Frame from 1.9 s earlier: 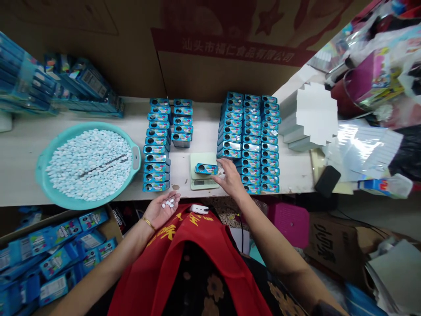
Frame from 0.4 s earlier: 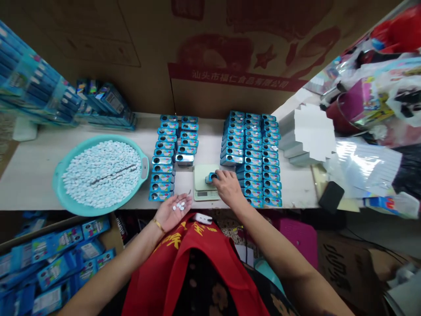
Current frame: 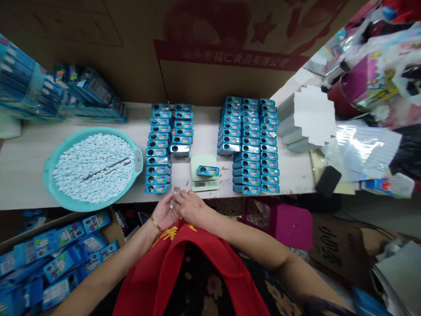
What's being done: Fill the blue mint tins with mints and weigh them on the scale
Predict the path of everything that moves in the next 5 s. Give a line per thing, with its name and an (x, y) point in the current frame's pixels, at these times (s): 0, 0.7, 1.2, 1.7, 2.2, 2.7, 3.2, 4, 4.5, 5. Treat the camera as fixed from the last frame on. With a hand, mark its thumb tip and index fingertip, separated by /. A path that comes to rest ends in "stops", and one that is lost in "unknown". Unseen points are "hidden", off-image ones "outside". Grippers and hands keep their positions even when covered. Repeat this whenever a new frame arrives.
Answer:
blue mint tin: (208, 170) (208, 170) (208, 170) (195, 175) (199, 177) (200, 178) (206, 168) (207, 169) (207, 169) (177, 158)
handful of white mints: (172, 205) (176, 201) (178, 199) (185, 178) (187, 180) (187, 180) (177, 188) (171, 205) (172, 205) (166, 205)
left hand: (175, 193)/(184, 191) (179, 195)/(186, 196) (180, 191)/(184, 189) (182, 169)/(186, 170) (186, 171)/(191, 171) (187, 171)/(191, 170) (179, 181)/(181, 178) (173, 201)/(175, 192) (174, 202)/(176, 193) (167, 202)/(168, 193)
right hand: (176, 210)/(172, 207) (183, 208)/(178, 204) (215, 178)/(219, 164) (201, 181)/(191, 172) (206, 185)/(195, 175) (208, 185)/(199, 174) (210, 172)/(210, 165) (240, 171)/(237, 164) (218, 177)/(219, 164) (180, 161)/(176, 153)

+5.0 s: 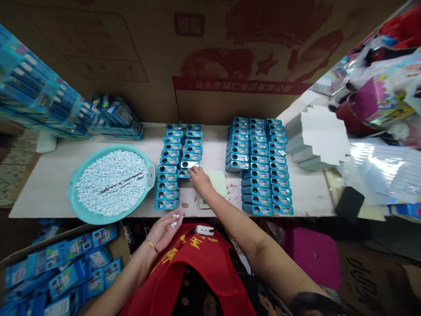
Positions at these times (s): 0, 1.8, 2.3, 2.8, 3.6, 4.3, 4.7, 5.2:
blue mint tin: (238, 165) (217, 187) (205, 189) (207, 190) (217, 186) (219, 186) (219, 186) (213, 187)
handful of white mints: (175, 222) hidden hidden hidden (183, 206) (179, 220) (183, 223) (187, 210)
right hand: (190, 177)/(186, 170) (227, 191)/(227, 179) (207, 201)/(195, 194) (208, 205)/(196, 199) (222, 190)/(224, 182) (248, 192)/(246, 185) (236, 199)/(233, 192) (220, 193)/(217, 183)

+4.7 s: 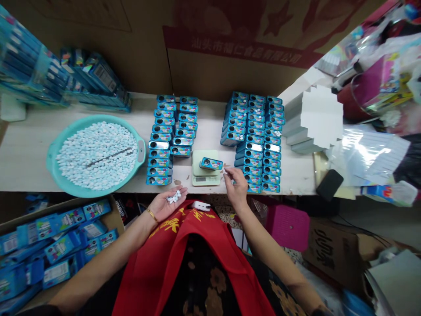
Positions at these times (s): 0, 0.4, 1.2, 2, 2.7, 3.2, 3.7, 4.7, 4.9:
handful of white mints: (174, 197) (179, 186) (186, 173) (173, 194) (174, 199) (183, 202) (187, 203) (176, 195) (177, 195)
left hand: (176, 193)/(181, 185) (181, 178)/(186, 176) (186, 165)/(190, 164) (176, 188)/(180, 185) (176, 194)/(180, 189) (187, 197)/(191, 190) (191, 201)/(196, 193) (180, 191)/(184, 186) (180, 192)/(185, 186)
right hand: (228, 175)/(226, 168) (213, 171)/(211, 161) (213, 173)/(211, 164) (193, 207)/(187, 205) (202, 180)/(197, 166) (189, 200)/(184, 196) (194, 200)/(191, 200) (209, 163)/(206, 163) (205, 171)/(202, 169)

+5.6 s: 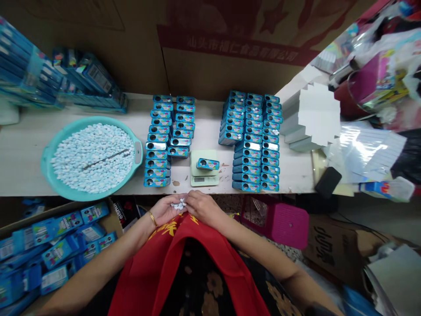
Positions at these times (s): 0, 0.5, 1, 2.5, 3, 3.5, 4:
blue mint tin: (208, 163) (208, 163) (208, 163) (208, 163) (176, 159) (177, 160) (179, 160)
handful of white mints: (179, 205) (178, 203) (179, 203) (171, 199) (167, 201) (164, 200) (158, 203)
left hand: (182, 203)/(190, 195) (180, 201)/(187, 194) (181, 201)/(186, 194) (174, 198)/(178, 190) (170, 196)/(176, 191) (167, 194)/(172, 190) (161, 197)/(165, 194)
right hand: (188, 205)/(186, 203) (203, 184)/(198, 180) (225, 176)/(224, 169) (200, 161)/(198, 154) (184, 168)/(178, 166) (183, 161)/(178, 157) (230, 140)/(228, 139)

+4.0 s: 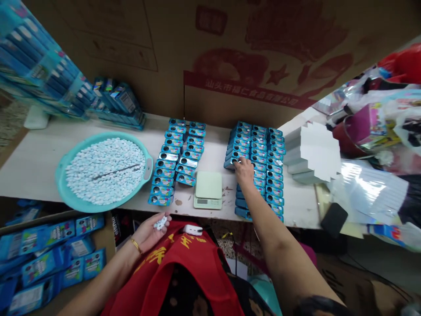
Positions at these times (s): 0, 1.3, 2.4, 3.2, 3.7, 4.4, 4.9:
blue mint tin: (234, 162) (209, 191) (210, 189) stops
handful of white mints: (160, 223) (171, 223) hidden hidden hidden (98, 192) (172, 208)
left hand: (165, 216)/(169, 213) (175, 216)/(180, 214) (132, 175)/(138, 172) (142, 186)/(144, 184) (111, 177)/(111, 178) (97, 182)/(96, 181) (173, 201)/(176, 200)
right hand: (236, 165)/(234, 163) (209, 192)/(206, 187) (215, 193)/(212, 184) (216, 196)/(218, 184) (231, 201)/(228, 195) (169, 232)/(163, 229) (216, 196)/(220, 183)

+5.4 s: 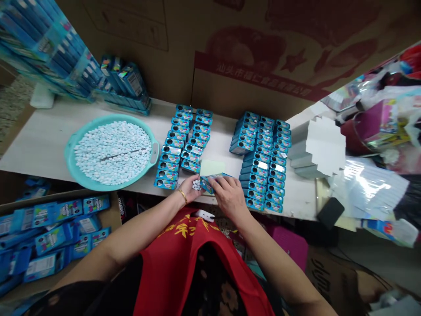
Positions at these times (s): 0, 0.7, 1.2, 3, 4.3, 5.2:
blue mint tin: (212, 183) (220, 181) (219, 176) (219, 176) (186, 176) (188, 174)
handful of white mints: (196, 184) (195, 186) (181, 202) hidden hidden hidden
left hand: (199, 175)/(201, 177) (199, 178)/(202, 179) (185, 195)/(190, 193) unknown
right hand: (215, 189)/(207, 179) (223, 186)/(223, 177) (209, 196)/(208, 186) (221, 183)/(225, 172) (191, 181)/(191, 173) (237, 171)/(234, 165)

